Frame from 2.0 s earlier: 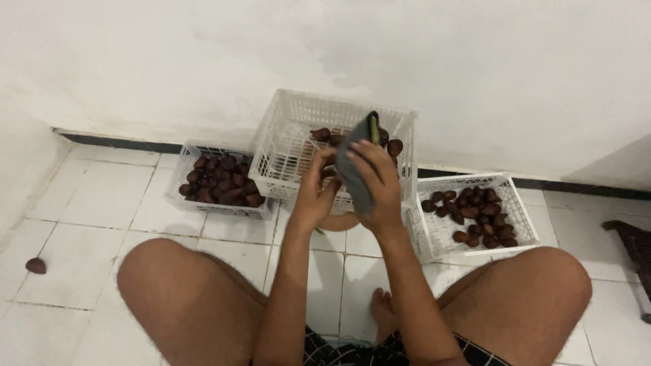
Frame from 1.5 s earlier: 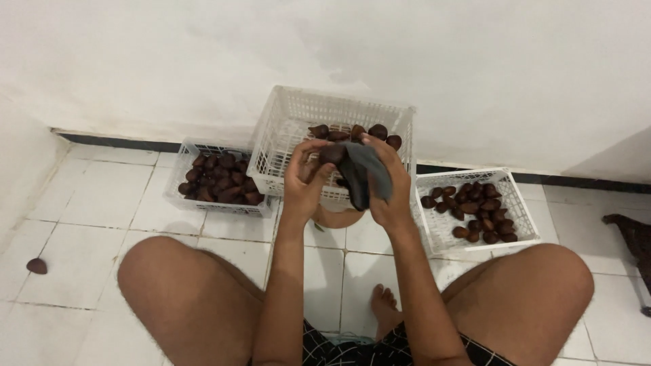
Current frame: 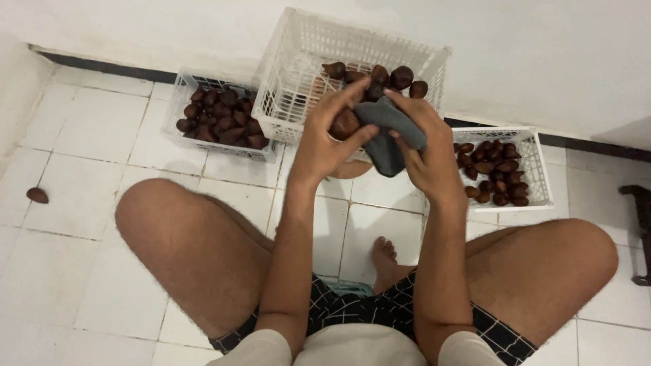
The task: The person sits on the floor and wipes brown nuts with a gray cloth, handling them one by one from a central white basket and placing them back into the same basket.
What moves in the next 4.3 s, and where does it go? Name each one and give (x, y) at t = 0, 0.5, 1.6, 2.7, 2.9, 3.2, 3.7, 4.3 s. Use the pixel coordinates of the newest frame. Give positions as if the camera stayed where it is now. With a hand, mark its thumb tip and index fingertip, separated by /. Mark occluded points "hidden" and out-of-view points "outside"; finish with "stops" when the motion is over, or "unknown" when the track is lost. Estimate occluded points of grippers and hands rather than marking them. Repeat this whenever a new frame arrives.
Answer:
gray cloth: (389, 132) (385, 146) (388, 139) (368, 115) (358, 122) (357, 126) (374, 130) (371, 153)
brown nut: (344, 123) (333, 128) (354, 138) hidden hidden hidden hidden hidden
left hand: (377, 126)/(367, 93) (361, 127)/(345, 116) (367, 147)/(362, 127) (328, 102)/(336, 95) (323, 102)/(335, 98) (324, 98)/(342, 94) (348, 117)/(347, 125) (351, 129)/(363, 125)
right hand: (389, 123)/(385, 98) (393, 130)/(405, 117) (424, 130)/(424, 114) (417, 127)/(405, 117) (399, 142)/(389, 123) (410, 148)/(391, 117) (444, 114)/(441, 101) (438, 123)/(439, 141)

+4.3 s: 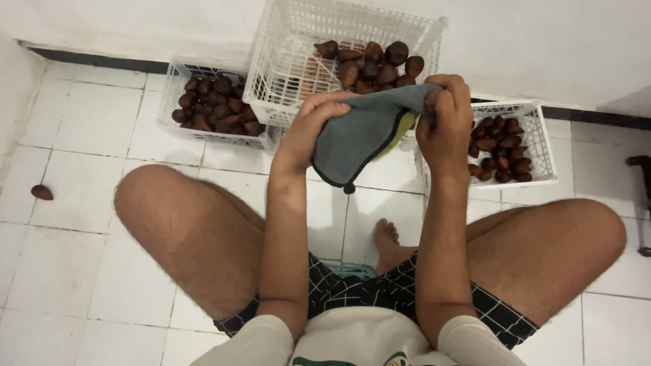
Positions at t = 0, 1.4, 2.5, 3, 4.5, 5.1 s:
gray cloth: (364, 130) (339, 119) (354, 138) (394, 101) (434, 103) (394, 98)
brown nut: hidden hidden (315, 111) (339, 109) (399, 106) (357, 89)
left hand: (343, 105)/(356, 101) (324, 89)/(342, 70) (346, 117)/(347, 90) (369, 108)/(375, 89) (399, 120)/(404, 86) (361, 97)/(355, 62)
right hand: (433, 95)/(433, 114) (381, 109)/(377, 97) (359, 145)/(361, 109) (394, 98)/(410, 67) (422, 99)/(414, 77) (391, 104)/(386, 75)

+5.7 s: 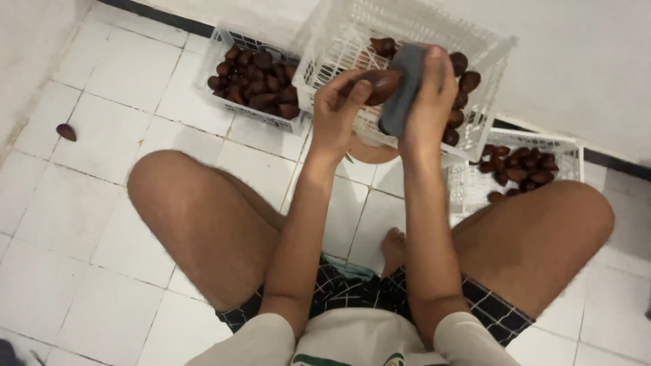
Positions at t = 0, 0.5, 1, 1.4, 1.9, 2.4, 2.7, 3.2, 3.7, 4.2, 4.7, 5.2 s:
gray cloth: (403, 89) (369, 78) (364, 91) (369, 93) (516, 52) (501, 94) (501, 81) (488, 59) (470, 53) (517, 21) outside outside
brown nut: (377, 86) (290, 74) hidden hidden hidden hidden hidden hidden hidden hidden hidden hidden
brown nut: hidden hidden hidden hidden hidden hidden hidden hidden hidden (466, 43) outside outside
left hand: (372, 82)/(377, 74) (284, 74)/(283, 75) (271, 105)/(272, 116) (258, 33)/(264, 32) (379, 95)/(376, 83) (425, 137)/(429, 120) (429, 136)/(430, 124) (436, 134)/(438, 128) (453, 132)/(449, 118) (472, 58)/(469, 37) outside outside
right hand: (440, 62)/(428, 51) (376, 55)/(375, 45) (364, 71)/(363, 66) (373, 72)/(372, 63) (557, 30)/(523, 40) (498, 72)/(500, 68) (497, 55)/(501, 49) (486, 33)/(488, 25) (466, 25)/(466, 15) (519, 3)/outside outside outside

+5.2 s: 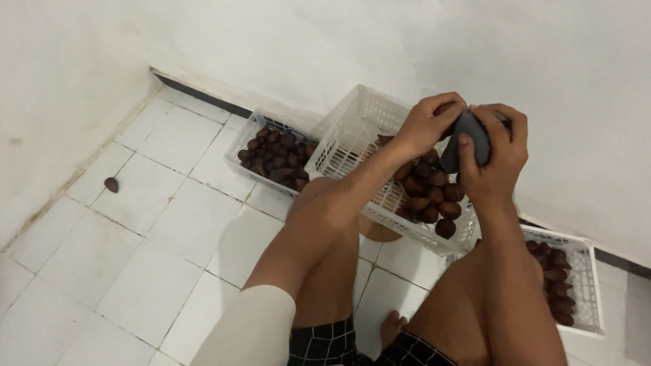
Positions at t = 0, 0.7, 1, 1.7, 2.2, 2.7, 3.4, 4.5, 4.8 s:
gray cloth: (466, 140) (499, 132) (490, 156) (475, 147) (469, 156) (471, 155) (492, 153) (466, 159) (468, 156)
brown nut: (447, 115) (465, 129) (462, 154) (454, 159) (442, 142) (447, 151) (462, 150) (445, 130) (436, 140)
left hand: (463, 106)/(470, 117) (470, 103)/(467, 138) (472, 133)/(467, 143) (457, 134)/(453, 167) (442, 121)/(442, 152) (447, 132)/(444, 158) (471, 140)/(478, 134) (453, 128)/(465, 121) (439, 122)/(453, 127)
right hand: (462, 134)/(472, 107) (477, 125)/(497, 104) (488, 134)/(491, 117) (478, 125)/(475, 128) (480, 129)/(471, 129) (469, 131)/(468, 132) (495, 132)/(497, 125) (462, 142)/(471, 125) (470, 136)/(474, 123)

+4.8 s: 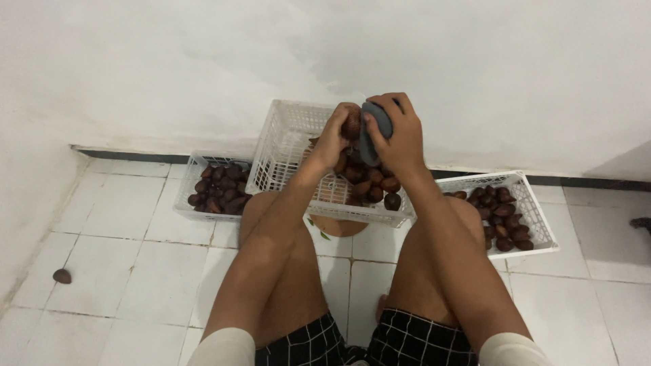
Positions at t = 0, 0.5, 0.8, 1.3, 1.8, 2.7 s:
gray cloth: (373, 129) (381, 125) (370, 136) (377, 128) (367, 123) (391, 111)
brown nut: (351, 125) (357, 120) (351, 132) (356, 137) (348, 102) (363, 118)
left hand: (347, 108)/(362, 109) (362, 111)/(365, 112) (355, 105)/(365, 116) (349, 118)/(361, 137) (353, 100)/(345, 92) (370, 114)/(378, 104)
right hand: (368, 112)/(368, 100) (377, 107)/(375, 96) (360, 124)/(362, 106) (362, 125)/(364, 106) (359, 126)/(360, 99) (392, 95)/(392, 84)

